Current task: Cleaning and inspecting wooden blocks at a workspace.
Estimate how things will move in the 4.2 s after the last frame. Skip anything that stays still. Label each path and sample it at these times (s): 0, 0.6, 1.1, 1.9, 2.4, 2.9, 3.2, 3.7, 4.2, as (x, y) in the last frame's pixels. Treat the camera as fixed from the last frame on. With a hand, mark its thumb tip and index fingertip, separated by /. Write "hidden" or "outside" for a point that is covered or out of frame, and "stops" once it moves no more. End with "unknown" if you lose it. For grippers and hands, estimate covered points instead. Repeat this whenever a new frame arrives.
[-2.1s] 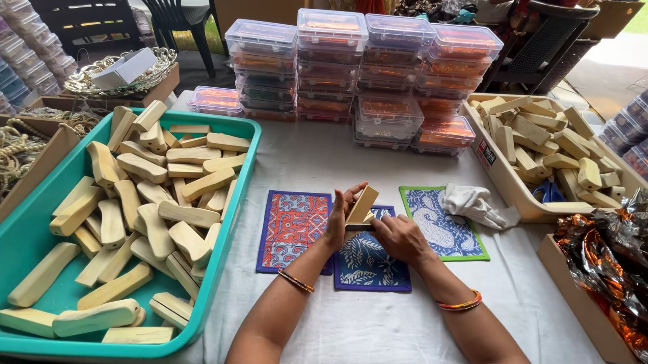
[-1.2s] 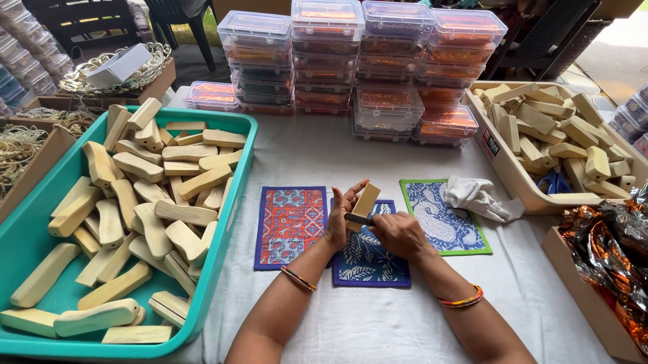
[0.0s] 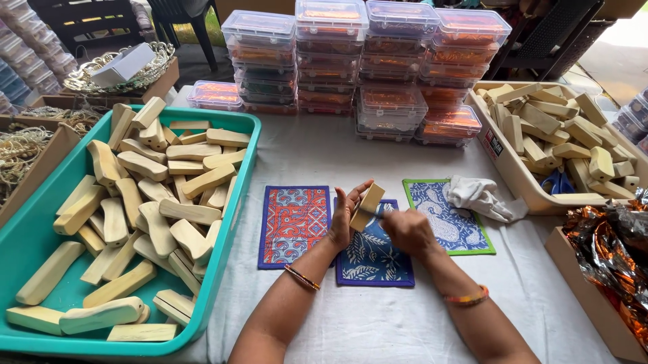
left hand: (335, 189)/(369, 180) (328, 185)/(367, 178) (334, 185)/(369, 178) (347, 185)/(368, 181) (357, 195)/(369, 183) (357, 196)/(370, 183) (353, 191)/(367, 182) (359, 198)/(367, 181) (357, 199)/(367, 182)

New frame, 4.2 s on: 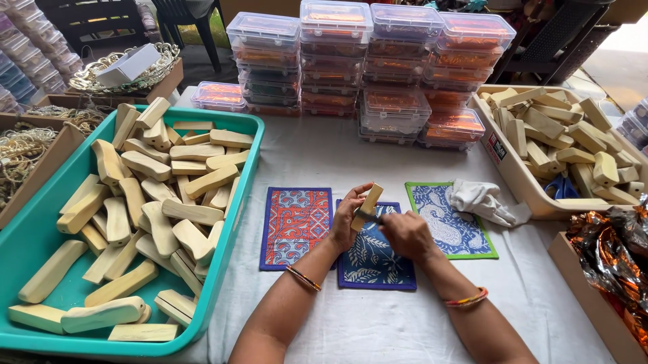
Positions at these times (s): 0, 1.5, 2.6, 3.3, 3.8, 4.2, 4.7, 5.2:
flat metal file: (372, 217) (381, 201) (385, 198) (377, 211) (372, 218) (384, 201) (371, 218) (387, 199)
left hand: (361, 200)/(371, 183) (341, 184)/(371, 183) (340, 185)/(372, 183) (341, 186)/(374, 182) (338, 186)/(374, 184) (340, 186)/(374, 184) stops
right hand: (378, 225)/(384, 220) (386, 211)/(390, 207) (389, 207)/(395, 206) (384, 215)/(391, 219) (378, 224)/(385, 220) (388, 210)/(394, 209) (377, 225)/(384, 220) (390, 208)/(396, 206)

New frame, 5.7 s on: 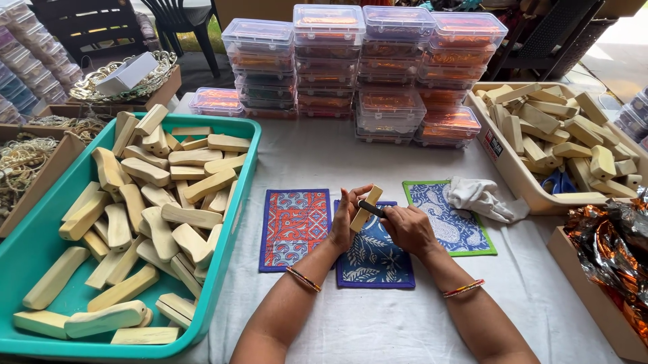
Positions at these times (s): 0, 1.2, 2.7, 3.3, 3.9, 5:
flat metal file: (374, 210) (370, 212) (371, 213) (370, 212) (384, 196) (368, 216)
left hand: (341, 190)/(371, 186) (340, 190)/(371, 185) (353, 189)/(366, 187) (356, 191)/(368, 189) (356, 191)/(367, 181) (359, 196)/(371, 186)
right hand: (381, 218)/(387, 213) (376, 220)/(381, 215) (379, 218)/(387, 222) (380, 216)/(388, 219) (387, 206)/(394, 204) (374, 223)/(383, 222)

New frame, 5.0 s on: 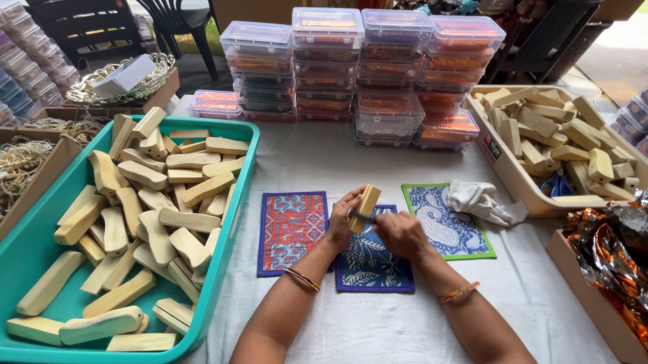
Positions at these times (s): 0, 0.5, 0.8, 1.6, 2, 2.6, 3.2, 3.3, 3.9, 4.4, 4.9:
flat metal file: (367, 218) (368, 221) (375, 209) (381, 203) (370, 219) (375, 213) (380, 202) (369, 213) (390, 195) (384, 201) (381, 199)
left hand: (358, 198)/(369, 188) (357, 197)/(368, 188) (357, 198)/(368, 188) (351, 194)/(361, 184) (356, 196)/(364, 185) (339, 188)/(363, 184) (337, 189)/(364, 185) (338, 189)/(363, 185) (341, 188)/(367, 186) (335, 187)/(360, 182) (353, 193)/(362, 187)
right hand: (373, 225)/(381, 224) (375, 225)/(381, 224) (381, 217)/(387, 214) (384, 212)/(391, 211) (378, 228)/(385, 226) (380, 221)/(387, 221) (384, 212)/(390, 208) (376, 223)/(383, 221) (396, 204)/(402, 201) (384, 214)/(388, 209) (389, 206)/(390, 204)

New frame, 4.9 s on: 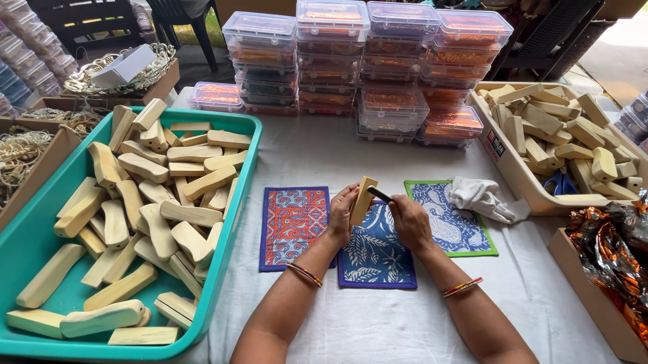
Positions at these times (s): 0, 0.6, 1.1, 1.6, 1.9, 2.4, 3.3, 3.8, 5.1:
pale wooden block with slit: (362, 201) (364, 207) (328, 188) stops
flat metal file: (383, 196) (384, 197) (382, 195) (362, 219) (362, 220) (368, 212) (368, 215) (380, 194) (377, 198)
left hand: (355, 189)/(364, 183) (359, 191)/(370, 182) (352, 185)/(364, 184) (355, 186)/(367, 182) (352, 184)/(366, 179) (337, 178)/(369, 181) (336, 179)/(369, 180) (337, 179)/(369, 181) (342, 179)/(373, 185)
right hand: (391, 203)/(392, 201) (389, 203)/(394, 205) (385, 205)/(393, 206) (366, 226)/(377, 222) (367, 228)/(378, 223) (371, 219)/(383, 220) (372, 222)/(382, 223) (381, 202)/(391, 206) (380, 207)/(389, 206)

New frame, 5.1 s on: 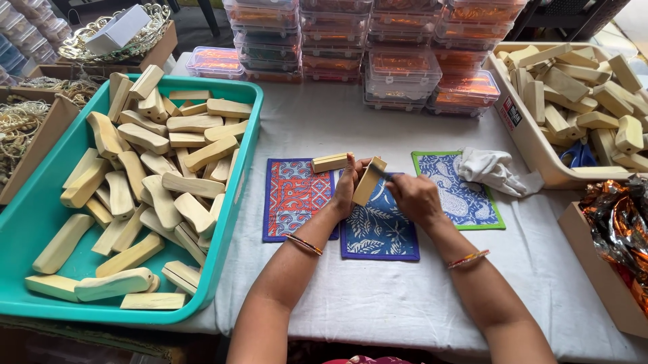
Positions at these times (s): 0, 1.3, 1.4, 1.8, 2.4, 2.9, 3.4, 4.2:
flat metal file: (383, 174) (377, 180) (368, 192) (390, 160) (370, 190) (379, 183) (387, 169) (375, 184)
left hand: (346, 154)/(379, 159) (342, 155)/(375, 159) (341, 154)/(375, 158) (345, 155)/(373, 158) (358, 161)/(371, 166) stops
right hand: (385, 183)/(395, 182) (381, 189)/(393, 192) (371, 201)/(383, 197) (393, 171)/(400, 175) (374, 197)/(385, 197) (380, 191)/(391, 195) (387, 178)/(398, 182) (379, 189)/(391, 192)

